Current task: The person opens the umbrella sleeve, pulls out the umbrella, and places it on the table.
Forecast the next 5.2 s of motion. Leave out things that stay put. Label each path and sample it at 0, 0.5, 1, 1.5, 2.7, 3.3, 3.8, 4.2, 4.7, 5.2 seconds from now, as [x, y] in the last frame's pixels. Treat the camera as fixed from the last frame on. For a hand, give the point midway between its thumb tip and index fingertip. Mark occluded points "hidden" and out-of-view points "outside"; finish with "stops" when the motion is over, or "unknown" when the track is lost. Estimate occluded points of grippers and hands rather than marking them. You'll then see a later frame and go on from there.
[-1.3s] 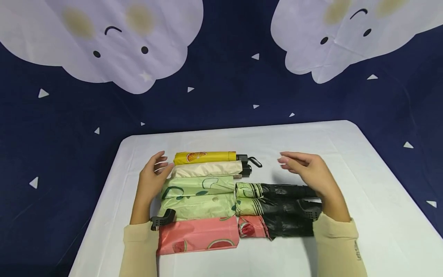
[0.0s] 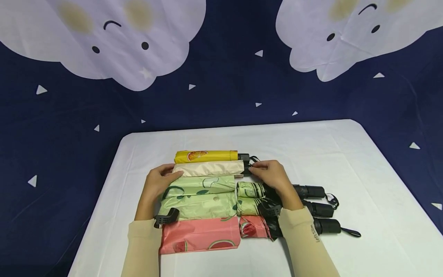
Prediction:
cream umbrella sleeve: [209, 168] [210, 169] [207, 165] [205, 160] [219, 166] [218, 165] [216, 164] [213, 164] [206, 164] [203, 165]
black and red folded umbrella: [247, 168] [248, 168] [248, 161] [249, 159] [271, 160] stops
left hand: [178, 168] [180, 168] [177, 164] [171, 157] [185, 164] [183, 164] [182, 163] [180, 163] [174, 162] [170, 163]
right hand: [252, 167] [253, 166] [252, 161] [254, 158] [269, 161] [268, 159] [271, 156] [276, 155] [287, 152] [292, 152]

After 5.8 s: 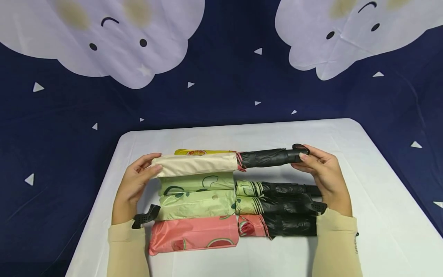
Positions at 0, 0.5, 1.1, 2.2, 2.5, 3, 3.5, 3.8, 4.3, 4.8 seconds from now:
black and red folded umbrella: [270, 158] [271, 162] [279, 168] [280, 173] stops
black and yellow folded umbrella: hidden [242, 158] [242, 158] [242, 158] [242, 158] [242, 158] [242, 158] [242, 158] [242, 157] [245, 144]
left hand: [162, 162] [160, 161] [164, 160] [173, 161] [171, 159] [163, 155] [173, 150] [177, 152] [177, 150] [178, 143]
right hand: [301, 151] [307, 155] [323, 161] [318, 169] [320, 168] [316, 150] [253, 153] [246, 158] [247, 155] [250, 145]

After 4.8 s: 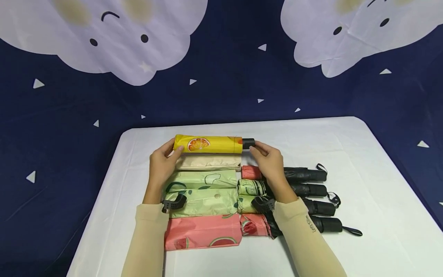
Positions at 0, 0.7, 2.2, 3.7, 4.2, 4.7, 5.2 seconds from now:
yellow orange-print umbrella sleeve: [208, 144] [219, 149] [218, 153] [200, 150] stops
black and yellow folded umbrella: [248, 143] [272, 147] [272, 151] [275, 147] [280, 148] [289, 154] [281, 158]
left hand: [179, 141] [181, 146] [187, 152] [172, 147] [171, 147] [173, 147] [169, 143]
right hand: [253, 144] [270, 144] [272, 149] [308, 143] [320, 145] [330, 150] [319, 152]

